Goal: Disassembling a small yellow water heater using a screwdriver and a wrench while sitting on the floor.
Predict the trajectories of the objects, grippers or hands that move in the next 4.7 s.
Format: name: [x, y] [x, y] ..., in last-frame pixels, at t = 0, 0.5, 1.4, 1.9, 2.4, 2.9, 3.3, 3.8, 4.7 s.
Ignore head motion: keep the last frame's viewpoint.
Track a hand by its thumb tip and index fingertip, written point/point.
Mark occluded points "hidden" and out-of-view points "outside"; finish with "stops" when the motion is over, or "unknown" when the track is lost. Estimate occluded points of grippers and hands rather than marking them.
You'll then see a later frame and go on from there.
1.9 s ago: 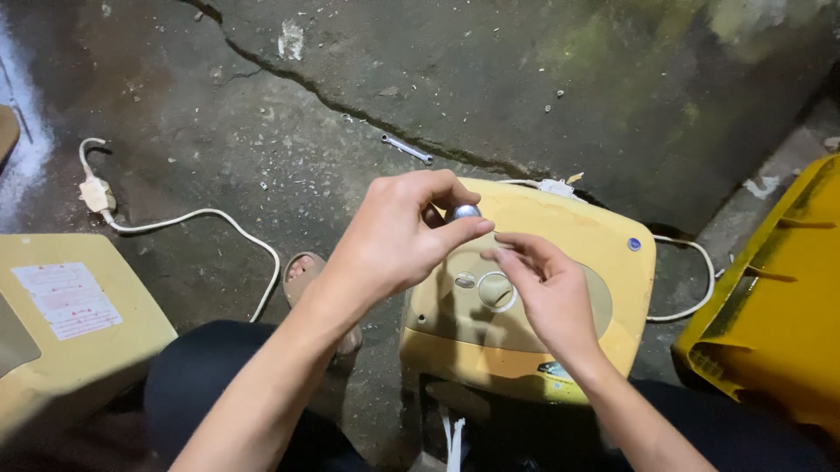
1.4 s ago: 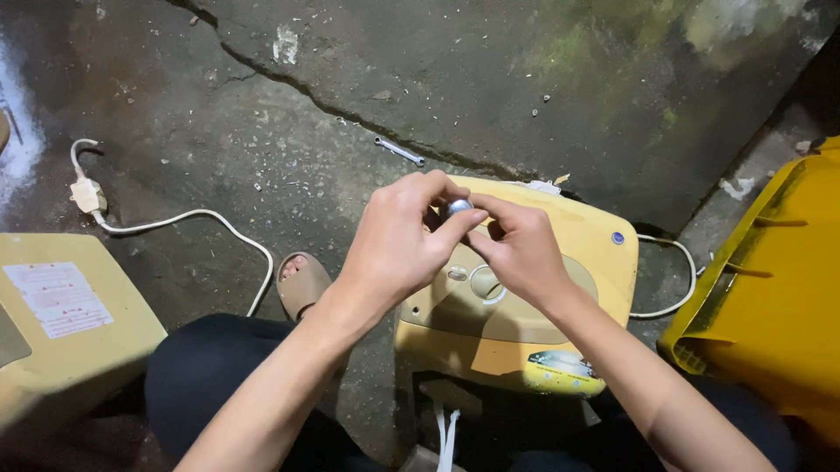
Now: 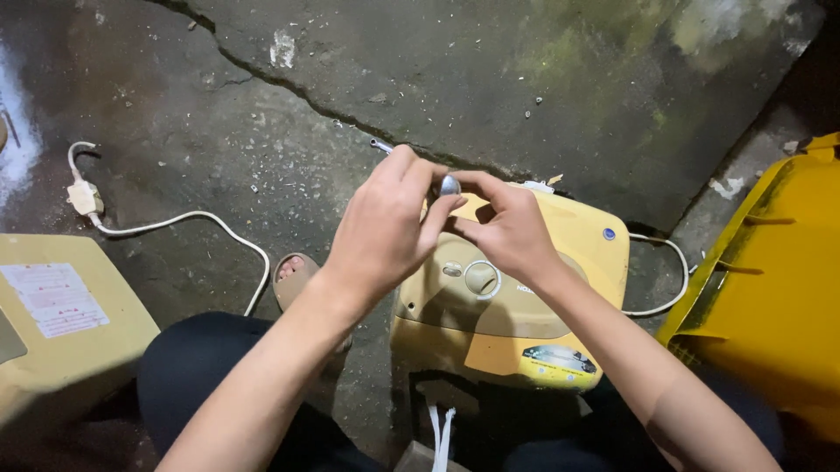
grey and blue screwdriver: [448, 193] [458, 194] [465, 185] [454, 193] [457, 187] [443, 193] [460, 189] [473, 205] [451, 198]
left hand: [454, 197]/[439, 188] [473, 208]/[455, 180] [480, 214]/[473, 168] [485, 202]/[467, 167] [487, 213]/[472, 148] [465, 225]/[484, 161] [467, 217]/[477, 154] [476, 227]/[499, 186] [461, 215]/[494, 182]
right hand: [455, 223]/[444, 180] [451, 225]/[446, 200] [449, 222]/[454, 209] [446, 222]/[446, 207] [445, 217]/[442, 201] [441, 218]/[441, 194] [440, 214]/[447, 200] [448, 226]/[449, 208] [442, 216]/[450, 207]

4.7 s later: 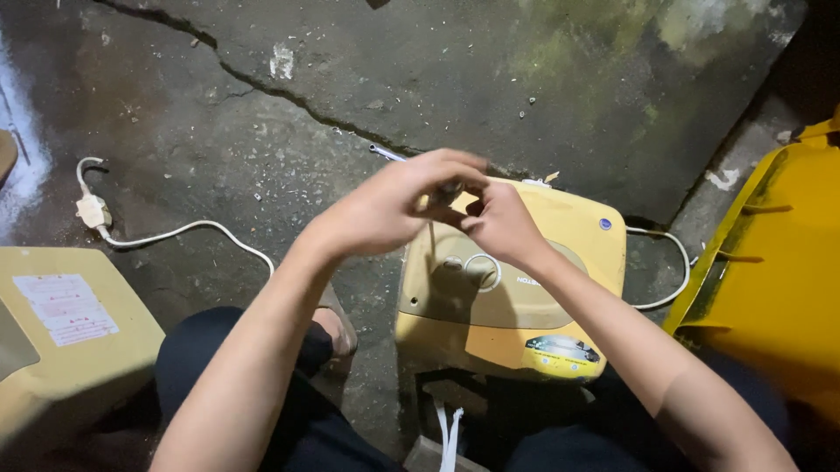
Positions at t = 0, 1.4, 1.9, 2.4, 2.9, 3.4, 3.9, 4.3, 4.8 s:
grey and blue screwdriver: [444, 194] [450, 181] [452, 188] [452, 187] [443, 177] [440, 177] [426, 167] [433, 168] [429, 173]
left hand: [453, 209]/[483, 176] [467, 192]/[452, 165] [474, 209]/[474, 158] [460, 216]/[483, 164] [459, 196]/[449, 160] [463, 193]/[436, 161] [454, 163]/[418, 133] [458, 181]/[429, 151] [453, 180]/[425, 149]
right hand: [437, 213]/[444, 204] [443, 217]/[445, 196] [449, 216]/[443, 199] [443, 213]/[447, 202] [468, 210]/[471, 180] [487, 193]/[483, 189] [481, 199]/[478, 202] [474, 202]/[469, 206] [473, 202]/[469, 205]

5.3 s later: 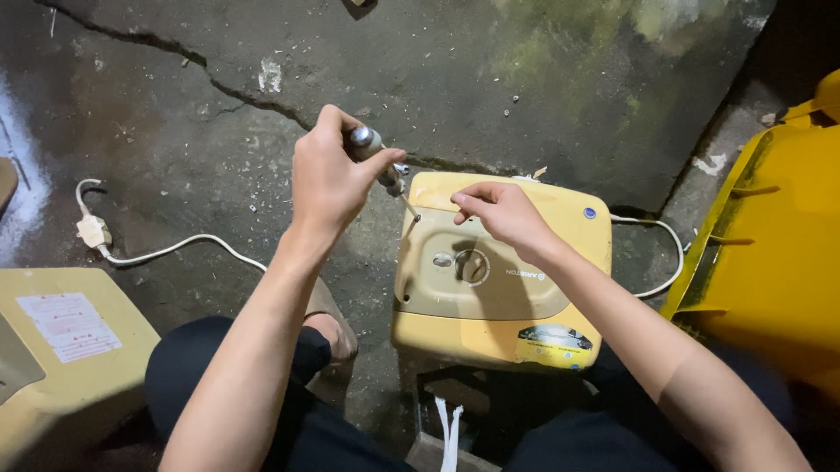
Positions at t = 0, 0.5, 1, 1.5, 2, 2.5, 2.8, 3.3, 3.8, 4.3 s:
grey and blue screwdriver: [383, 169] [430, 194] [434, 185] [438, 187] [419, 185] [414, 186] [407, 178] [396, 173] [437, 173] [539, 191]
left hand: [405, 159]/[365, 137] [456, 200]/[418, 175] [462, 204]/[437, 147] [452, 219]/[459, 162] [435, 209]/[444, 182] [436, 202]/[439, 174] [425, 196]/[429, 169] [415, 160]/[410, 128] [403, 115]/[393, 103] [469, 157]/[481, 164]
right hand: [459, 200]/[455, 203] [429, 219]/[426, 198] [434, 216]/[427, 197] [422, 210]/[430, 207] [426, 215]/[424, 197] [436, 228]/[440, 224] [460, 228]/[440, 212] [435, 215]/[436, 211] [560, 241]/[541, 226] [557, 216]/[549, 198]

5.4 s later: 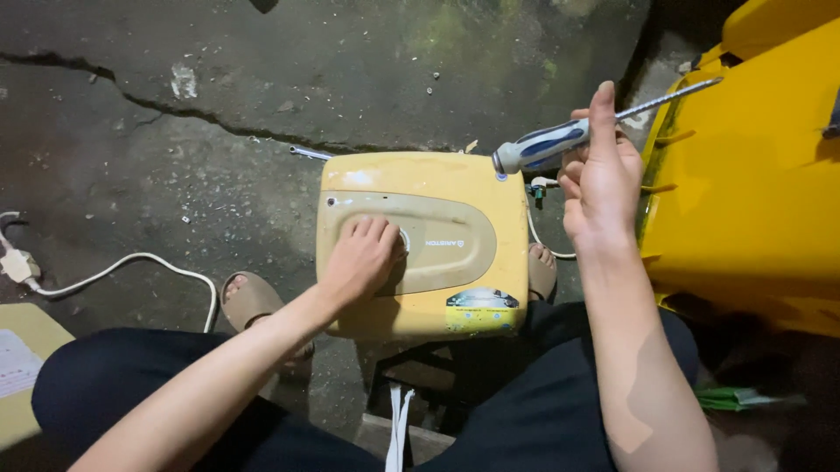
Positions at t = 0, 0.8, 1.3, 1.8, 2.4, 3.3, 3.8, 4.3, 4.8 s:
grey and blue screwdriver: [591, 128] [587, 129] [600, 132] [617, 133] [597, 126] [358, 247] [284, 172] [293, 185] [263, 178]
left hand: [396, 246]/[389, 232] [399, 249]/[397, 239] [398, 248]/[398, 237] [456, 258]/[462, 220] [499, 258]/[499, 237] [394, 247]/[390, 225] [307, 134]/[306, 164] [329, 166]/[321, 184] [261, 140]/[257, 170]
right hand: [612, 95]/[579, 120] [608, 88]/[578, 123] [622, 89]/[588, 126] [646, 93]/[601, 121] [626, 91]/[585, 118] [380, 187]/[371, 227] [375, 249]/[374, 277] [460, 205]/[459, 218] [479, 203]/[487, 226]

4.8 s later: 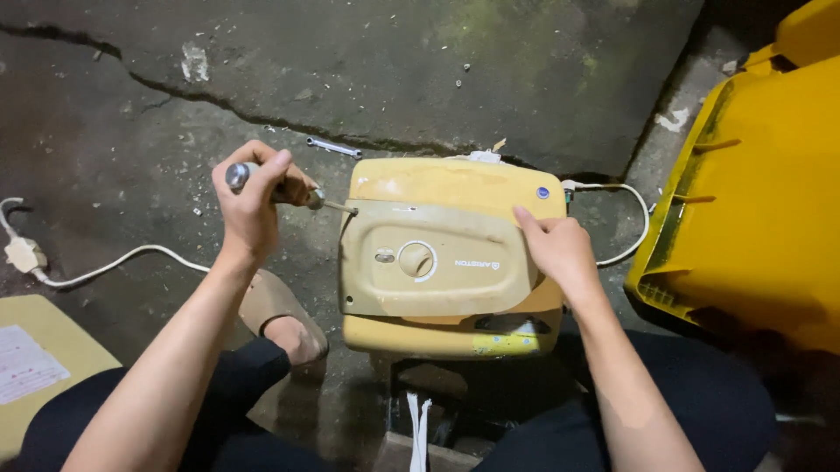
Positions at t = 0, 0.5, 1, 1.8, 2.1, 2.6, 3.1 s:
grey and blue screwdriver: [289, 191] [245, 153] [251, 167] [250, 163] [267, 195] [358, 277] [339, 271]
beige heater cover panel with dial: [440, 260] [438, 257] [436, 257] [493, 288] [512, 256] [555, 259] [489, 198]
left hand: [287, 151]/[281, 183] [190, 90]/[200, 127] [189, 91]/[205, 130] [137, 89]/[165, 124] [279, 118]/[272, 138] [411, 265]/[399, 267] [397, 268]/[395, 235]
right hand: [517, 216]/[522, 238] [511, 223]/[519, 240] [516, 216]/[524, 226] [658, 163]/[608, 212] [746, 184]/[674, 174] [748, 160]/[735, 139] [682, 125]/[614, 117]

